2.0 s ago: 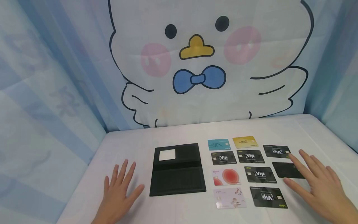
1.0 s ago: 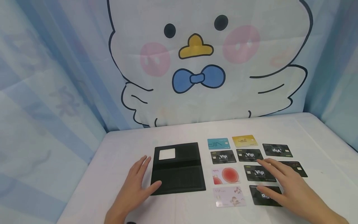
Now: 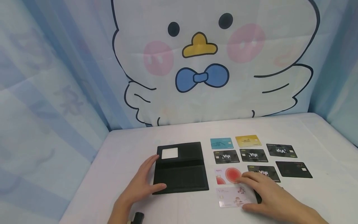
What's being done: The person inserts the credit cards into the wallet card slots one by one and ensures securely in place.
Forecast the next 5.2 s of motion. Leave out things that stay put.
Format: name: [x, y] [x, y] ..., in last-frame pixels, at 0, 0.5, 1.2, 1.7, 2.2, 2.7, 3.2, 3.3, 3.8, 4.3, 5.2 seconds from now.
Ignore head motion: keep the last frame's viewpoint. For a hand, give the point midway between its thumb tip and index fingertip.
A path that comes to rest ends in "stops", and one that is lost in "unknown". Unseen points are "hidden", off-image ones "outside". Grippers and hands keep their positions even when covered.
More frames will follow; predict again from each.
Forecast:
pale pink illustrated card: [232, 197] [232, 197] [232, 197] [233, 199] [233, 199] [234, 200] [234, 201] [234, 201] [234, 202] [232, 204] [230, 204]
left hand: [165, 168] [163, 171] [164, 175] [164, 176] [163, 175] [165, 173] [165, 173] [165, 172] [165, 175] stops
right hand: [236, 195] [236, 196] [237, 198] [238, 200] [239, 199] [241, 200] [241, 201] [241, 202] [243, 202] [240, 204] [238, 204]

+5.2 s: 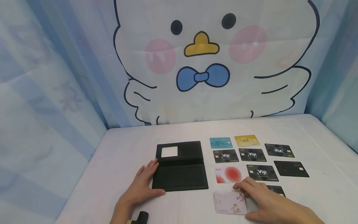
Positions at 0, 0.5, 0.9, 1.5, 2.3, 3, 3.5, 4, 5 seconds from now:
pale pink illustrated card: [230, 203] [231, 204] [231, 206] [231, 206] [225, 194] [209, 175] [194, 173] [191, 174] [188, 176]
right hand: [237, 202] [239, 206] [239, 207] [236, 207] [230, 192] [214, 174] [200, 171] [197, 172] [193, 173]

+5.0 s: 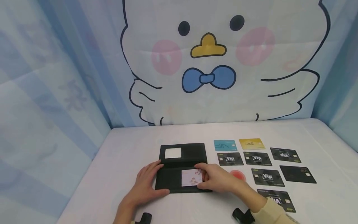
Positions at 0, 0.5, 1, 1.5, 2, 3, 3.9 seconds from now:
right hand: [197, 175] [200, 176] [192, 177] [187, 178] [187, 178] [204, 172] [228, 176]

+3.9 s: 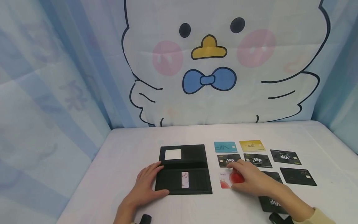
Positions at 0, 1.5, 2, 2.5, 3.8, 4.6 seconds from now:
white card with red circles: [232, 179] [233, 179] [233, 178] [223, 175] [201, 178] [201, 177]
right hand: [228, 177] [240, 180] [238, 178] [228, 175] [207, 177] [206, 177]

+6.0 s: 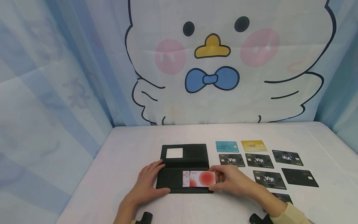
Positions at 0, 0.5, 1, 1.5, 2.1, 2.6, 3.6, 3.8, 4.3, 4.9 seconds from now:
right hand: [209, 180] [209, 184] [209, 186] [206, 180] [206, 178] [205, 176] [205, 173] [204, 175] stops

